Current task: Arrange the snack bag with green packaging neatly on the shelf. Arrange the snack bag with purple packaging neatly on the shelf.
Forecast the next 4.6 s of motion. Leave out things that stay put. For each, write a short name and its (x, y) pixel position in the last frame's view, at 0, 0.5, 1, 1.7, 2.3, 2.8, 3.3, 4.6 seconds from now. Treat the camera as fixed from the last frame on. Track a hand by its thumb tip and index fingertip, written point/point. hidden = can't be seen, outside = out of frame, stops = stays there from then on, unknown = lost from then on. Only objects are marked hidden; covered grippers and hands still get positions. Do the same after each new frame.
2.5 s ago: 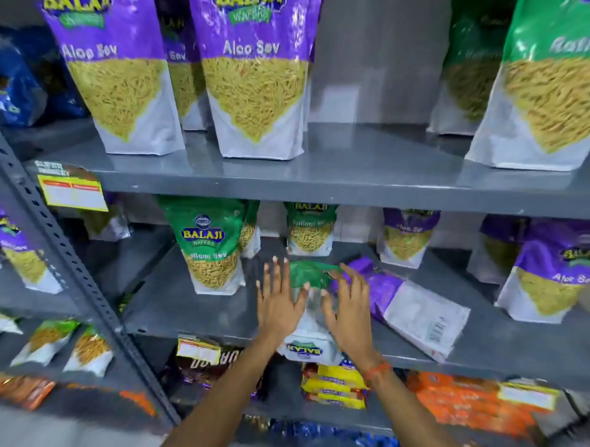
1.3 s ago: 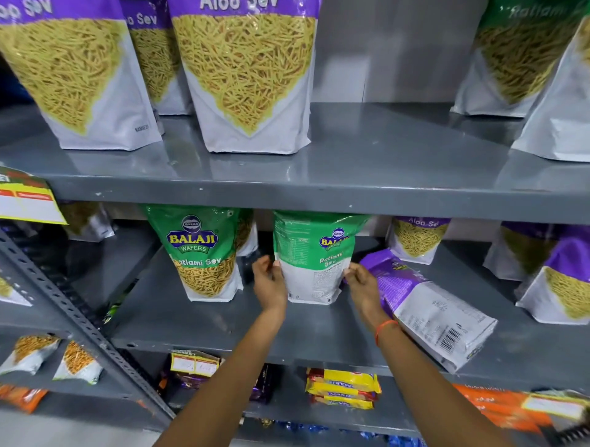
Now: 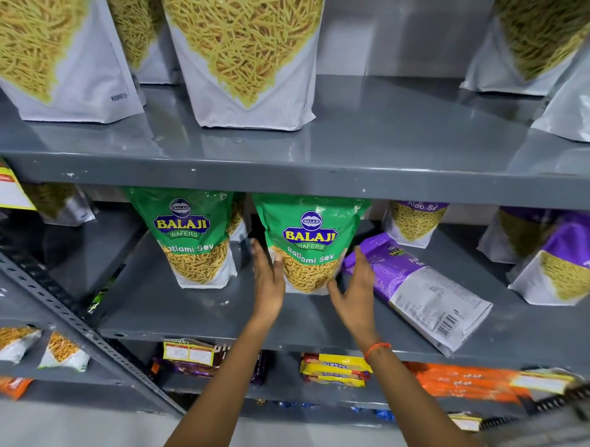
purple Balaji Aloo Sev bag: (419, 293) (415, 292) (435, 265) (441, 249) (437, 253) (448, 250) (468, 247) (468, 247)
purple Balaji Aloo Sev bag: (559, 261) (559, 261) (559, 261) (559, 261) (559, 261) (559, 261) (559, 261) outside
left hand: (279, 255)/(257, 237) (389, 295)/(385, 308) (399, 270)/(407, 269) (468, 284)/(426, 263) (432, 287)/(416, 263) (434, 270)/(393, 238) (555, 302)/(508, 259) outside/(552, 282)
right hand: (329, 277)/(356, 249) (444, 277)/(445, 281) (467, 271)/(465, 267) (447, 300)/(445, 281) (444, 294)/(461, 264) (460, 282)/(490, 263) (578, 300)/outside outside

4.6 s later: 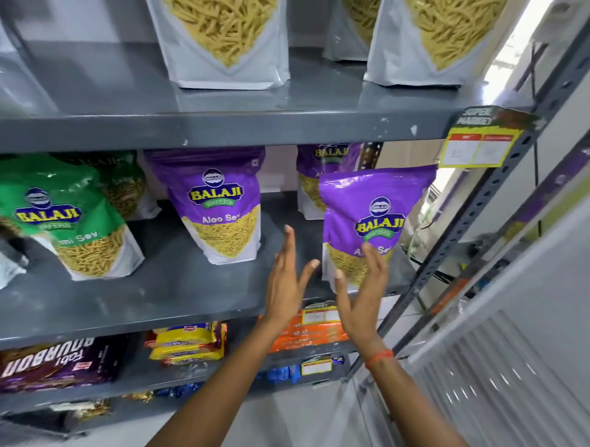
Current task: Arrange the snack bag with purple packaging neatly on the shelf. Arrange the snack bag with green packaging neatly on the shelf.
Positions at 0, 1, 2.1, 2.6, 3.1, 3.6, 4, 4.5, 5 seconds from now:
green Balaji Ratlami Sev bag: (66, 222) (66, 222) (66, 222) (103, 227) (93, 259) (64, 260) (81, 257) (51, 260) (55, 263)
purple Balaji Aloo Sev bag: (215, 205) (233, 242) (266, 243) stops
purple Balaji Aloo Sev bag: (371, 229) (300, 269) (300, 269) (300, 269) (300, 269) (300, 269) (300, 269) (300, 269) hidden
left hand: (318, 258)/(289, 226) (219, 303)/(208, 273) (75, 273)/(37, 244) (74, 288)/(72, 274) (60, 328)/(61, 308) outside (66, 326)/(58, 296) (16, 305)/(1, 274) outside
right hand: (340, 269)/(365, 245) (237, 299)/(253, 276) (102, 273)/(122, 239) (106, 285)/(130, 260) (87, 321)/(114, 292) (112, 266)/(111, 263) (79, 319)/(107, 279) (31, 300)/(75, 265) outside

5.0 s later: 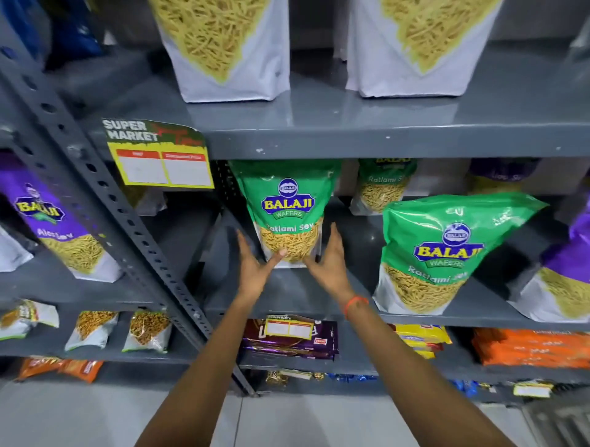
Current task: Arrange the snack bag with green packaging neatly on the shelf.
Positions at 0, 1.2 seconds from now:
green Balaji Ratlami Sev bag: (288, 213) (289, 246)
left hand: (284, 251)/(246, 230) (291, 309)/(253, 276)
right hand: (303, 255)/(331, 226) (316, 307)/(330, 284)

